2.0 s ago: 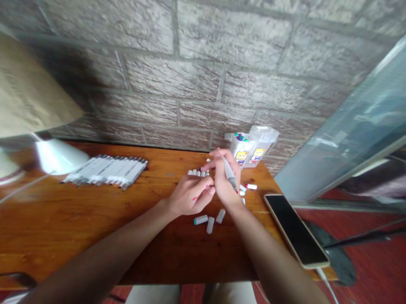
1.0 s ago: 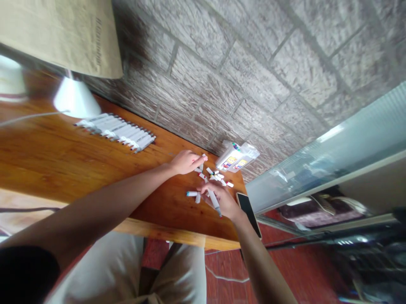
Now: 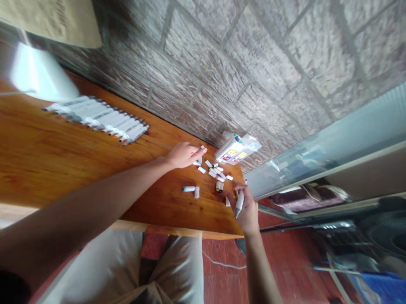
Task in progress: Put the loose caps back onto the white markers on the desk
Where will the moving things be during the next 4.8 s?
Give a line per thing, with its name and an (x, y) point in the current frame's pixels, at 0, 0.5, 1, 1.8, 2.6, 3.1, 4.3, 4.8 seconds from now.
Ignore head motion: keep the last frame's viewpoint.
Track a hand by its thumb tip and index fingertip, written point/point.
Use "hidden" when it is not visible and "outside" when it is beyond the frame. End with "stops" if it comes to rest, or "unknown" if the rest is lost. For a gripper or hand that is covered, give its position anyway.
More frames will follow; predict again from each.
white marker with pink tip: (240, 203) (238, 212) (218, 184) (213, 160) (207, 183) (201, 182) (225, 159) (198, 153)
white cap with teal end: (188, 189) (188, 189) (188, 189) (194, 186) (171, 180) (186, 157) (189, 160) hidden
white cap with pink end: (197, 192) (197, 192) (197, 192) (197, 192) (197, 192) (186, 182) hidden hidden
left hand: (207, 150)/(196, 161) (207, 150)/(197, 161) (204, 147)/(195, 158) (201, 193)/(186, 183) (172, 183)/(159, 183) (185, 164)/(175, 162) (190, 161)/(177, 163) (207, 160)/(201, 167)
right hand: (228, 192)/(233, 190) (235, 204)/(234, 203) (212, 177)/(212, 176) (213, 158)/(211, 155) (193, 180)/(195, 173) (186, 191)/(188, 182) (232, 151)/(219, 152) (205, 159)/(200, 149)

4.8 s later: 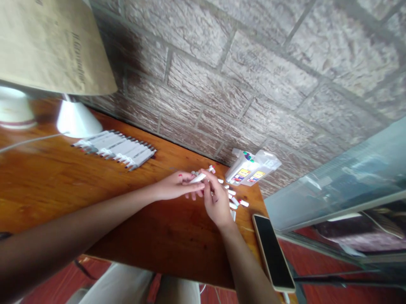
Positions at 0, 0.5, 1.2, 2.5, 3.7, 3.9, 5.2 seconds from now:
white marker with pink tip: (197, 179) (193, 171) (198, 176) (196, 180) (202, 198) (215, 192) (218, 190)
white cap with pink end: hidden (208, 193) (200, 189) hidden hidden hidden (209, 204)
left hand: (206, 188)/(203, 195) (200, 178)/(196, 183) (197, 180)/(193, 191) (201, 177)/(205, 187) (203, 186)/(196, 191) (201, 184)/(193, 189) (198, 202)/(202, 195)
right hand: (206, 186)/(200, 174) (206, 195)/(206, 195) (203, 194)/(201, 191) (205, 184)/(204, 179) (208, 179)/(201, 182) (220, 175)/(213, 179) (207, 197)/(205, 193)

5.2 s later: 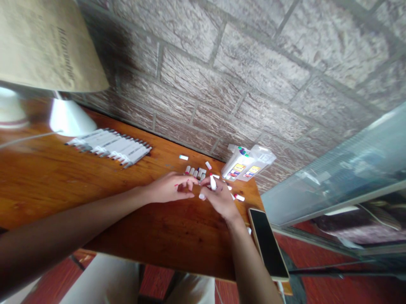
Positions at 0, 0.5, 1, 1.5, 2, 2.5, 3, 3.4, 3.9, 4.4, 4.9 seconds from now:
white marker with pink tip: (213, 183) (211, 191) (214, 191) (213, 191) (211, 189) (211, 176) (207, 179) (205, 181) (202, 182) (201, 183) (198, 186)
white cap with pink end: (202, 196) (200, 186) (200, 180) (197, 181) (195, 177) (191, 171) (191, 172) (192, 173) (190, 173) (191, 174) (189, 183)
left hand: (193, 195)/(197, 189) (195, 189)/(204, 181) (195, 184)/(205, 179) (197, 189)/(204, 180) (195, 182)/(197, 178) (192, 175)/(193, 170) (193, 177)/(193, 174) (194, 178)/(193, 176) (193, 178)/(193, 175) (193, 178)/(193, 176) (193, 189)/(189, 189)
right hand: (201, 190)/(200, 187) (200, 180)/(200, 178) (202, 178)/(204, 177) (201, 179)/(203, 176) (205, 174)/(202, 178) (206, 175)/(202, 174) (201, 178)/(198, 181) (198, 180)/(197, 184) (196, 183)/(195, 186) (196, 183)/(195, 186) (193, 188)/(193, 191)

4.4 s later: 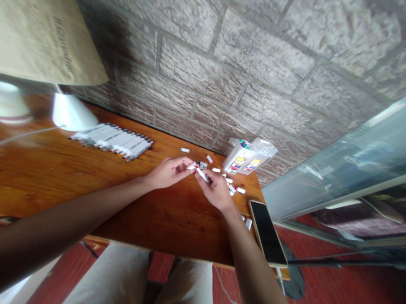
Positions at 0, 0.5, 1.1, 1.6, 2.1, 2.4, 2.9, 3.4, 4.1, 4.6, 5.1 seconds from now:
white marker with pink tip: (202, 175) (199, 179) (201, 182) (200, 183) (199, 183) (199, 184) stops
white cap with pink end: (192, 166) (191, 175) (191, 178) stops
left hand: (194, 171)/(194, 168) (194, 181)/(190, 181) (194, 183)/(192, 181) (193, 184)/(191, 181) (192, 184)/(192, 181) (192, 184)/(192, 182) (192, 186)/(192, 184) stops
right hand: (197, 175)/(196, 178) (194, 180)/(194, 183) (194, 183)/(197, 190) (192, 184)/(195, 190) (192, 184)/(193, 190) (192, 184)/(193, 190) (190, 187)/(194, 193) (189, 190)/(191, 193) stops

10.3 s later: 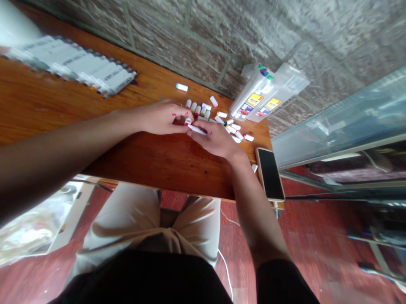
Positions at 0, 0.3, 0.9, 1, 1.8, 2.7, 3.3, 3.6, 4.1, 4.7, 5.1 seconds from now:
left hand: (189, 129)/(190, 126) (188, 132)/(185, 123) (189, 131)/(185, 129) (189, 132)/(186, 129) (189, 128)/(186, 128) (193, 127)/(185, 129) (193, 126)/(185, 129) (193, 126)/(186, 129) (192, 127)/(185, 129) (189, 130)/(185, 129) (189, 133)/(183, 131)

